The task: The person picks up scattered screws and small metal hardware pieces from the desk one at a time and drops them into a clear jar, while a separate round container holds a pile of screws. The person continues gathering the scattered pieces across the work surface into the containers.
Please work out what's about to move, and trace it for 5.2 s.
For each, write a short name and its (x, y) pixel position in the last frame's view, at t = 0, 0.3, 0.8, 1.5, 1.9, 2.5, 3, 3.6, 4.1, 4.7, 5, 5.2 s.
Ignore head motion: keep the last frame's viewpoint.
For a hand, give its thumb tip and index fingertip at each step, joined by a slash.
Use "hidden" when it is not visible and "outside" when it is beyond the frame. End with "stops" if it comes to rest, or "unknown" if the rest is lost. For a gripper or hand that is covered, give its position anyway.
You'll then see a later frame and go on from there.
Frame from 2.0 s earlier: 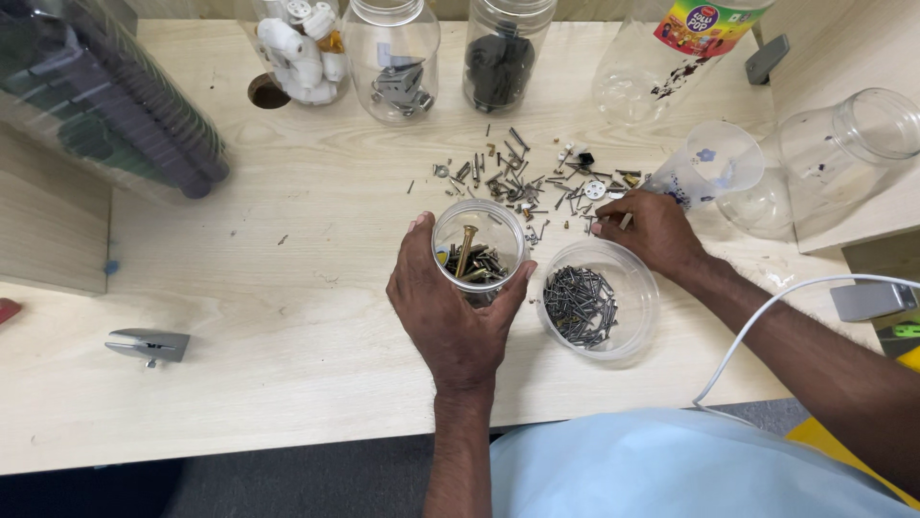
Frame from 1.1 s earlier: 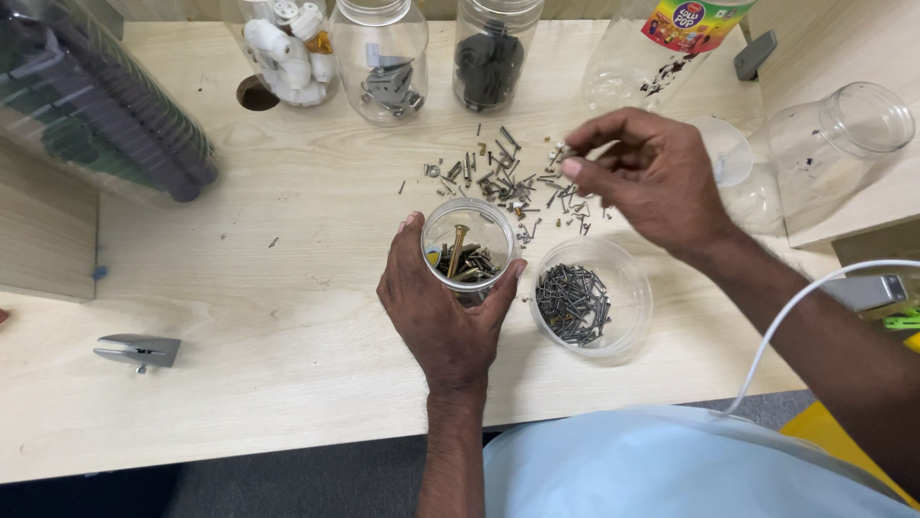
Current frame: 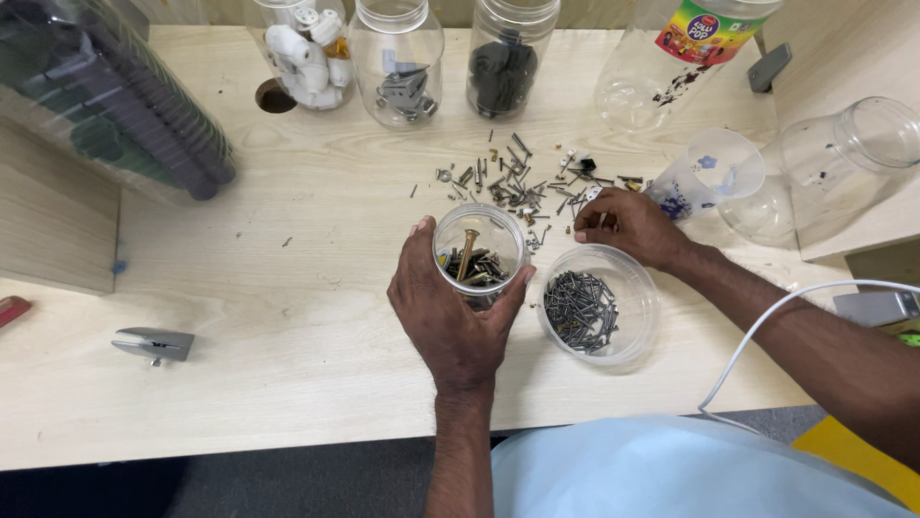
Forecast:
small bunch of metal screws: (602, 219) (606, 203) (529, 187) (569, 187) (573, 215) hidden hidden (621, 224) (628, 226) (634, 228) (630, 225) (627, 223)
right hand: (576, 239)/(582, 232) (583, 213)/(586, 209) (515, 211)/(504, 191) (578, 202)/(582, 180) (573, 225)/(574, 207) (554, 221)/(560, 216) (568, 207)/(570, 204) (631, 236)/(630, 226) (616, 238)/(619, 226) (607, 244)/(613, 237) (610, 242)/(619, 240) (641, 230)/(644, 227)

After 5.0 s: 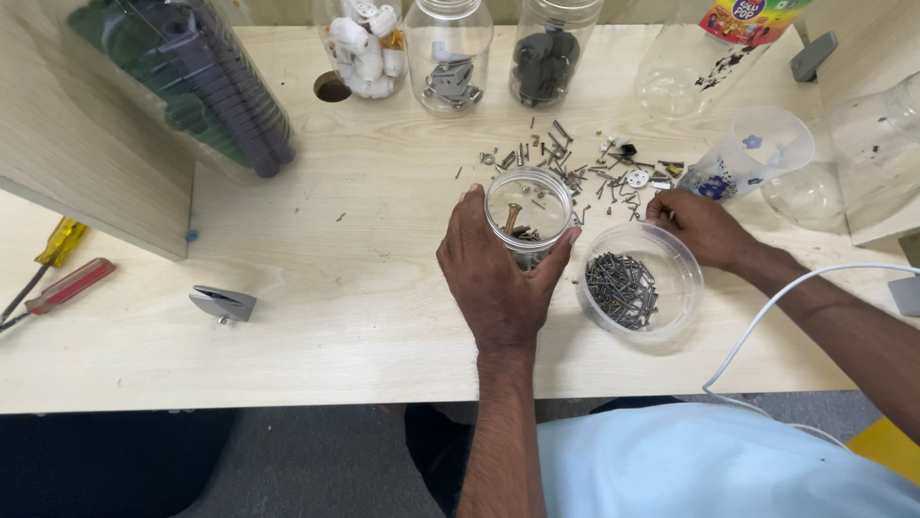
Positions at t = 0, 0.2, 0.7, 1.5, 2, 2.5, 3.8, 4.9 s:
clear jar of bolts and hardware: (526, 220) (527, 220) (525, 221) (341, 188) stops
round clear container of screws: (640, 283) (640, 283) (640, 283) (640, 283) (609, 299) (531, 298) (533, 276) (532, 273)
small bunch of metal screws: (668, 209) (665, 206) (658, 200) (655, 182) hidden hidden hidden hidden
left hand: (580, 235)/(480, 191) (579, 235)/(480, 190) (578, 236)/(480, 190) (516, 210)/(422, 187) (556, 289)/(531, 255) (486, 302)/(464, 289) (592, 300)/(505, 226) (595, 290)/(498, 222)
right hand: (646, 225)/(655, 224) (680, 210)/(683, 208) (654, 209)/(657, 198) (657, 197)/(665, 191) (641, 243)/(643, 227) (581, 229)/(581, 211) (594, 226)/(595, 223) (600, 197)/(615, 199)

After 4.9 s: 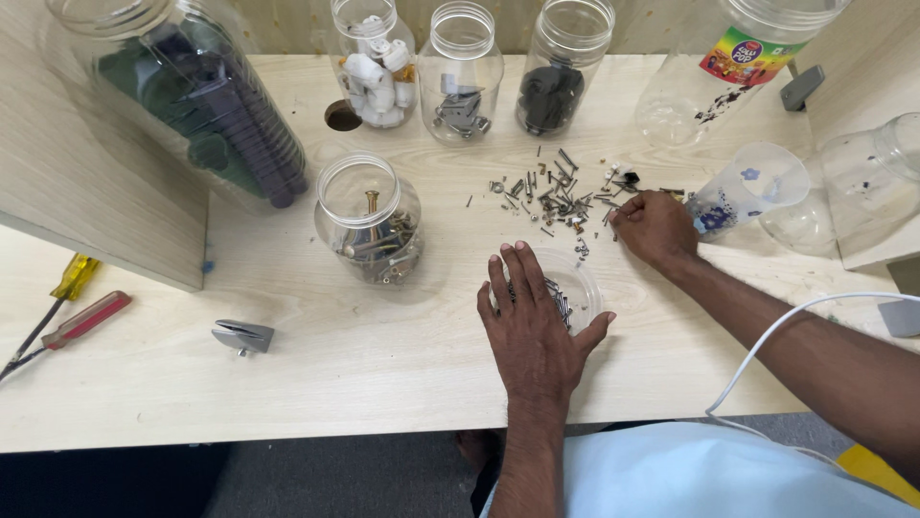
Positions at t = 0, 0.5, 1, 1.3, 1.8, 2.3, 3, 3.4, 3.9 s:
round clear container of screws: (551, 296) (548, 293) (553, 285) (553, 285) (552, 282) (551, 278) (553, 274) stops
left hand: (617, 315)/(520, 249) (616, 313)/(520, 247) (615, 305)/(519, 242) (617, 304)/(520, 242) (616, 300)/(520, 239) (614, 298)/(519, 235) (610, 295)/(516, 229) stops
right hand: (613, 219)/(627, 220) (625, 204)/(634, 204) (581, 240)/(580, 219) (589, 232)/(587, 218) (584, 234)/(587, 213) (582, 230)/(587, 226) (588, 223)/(595, 219) (602, 221)/(598, 206) (608, 219)/(591, 209)

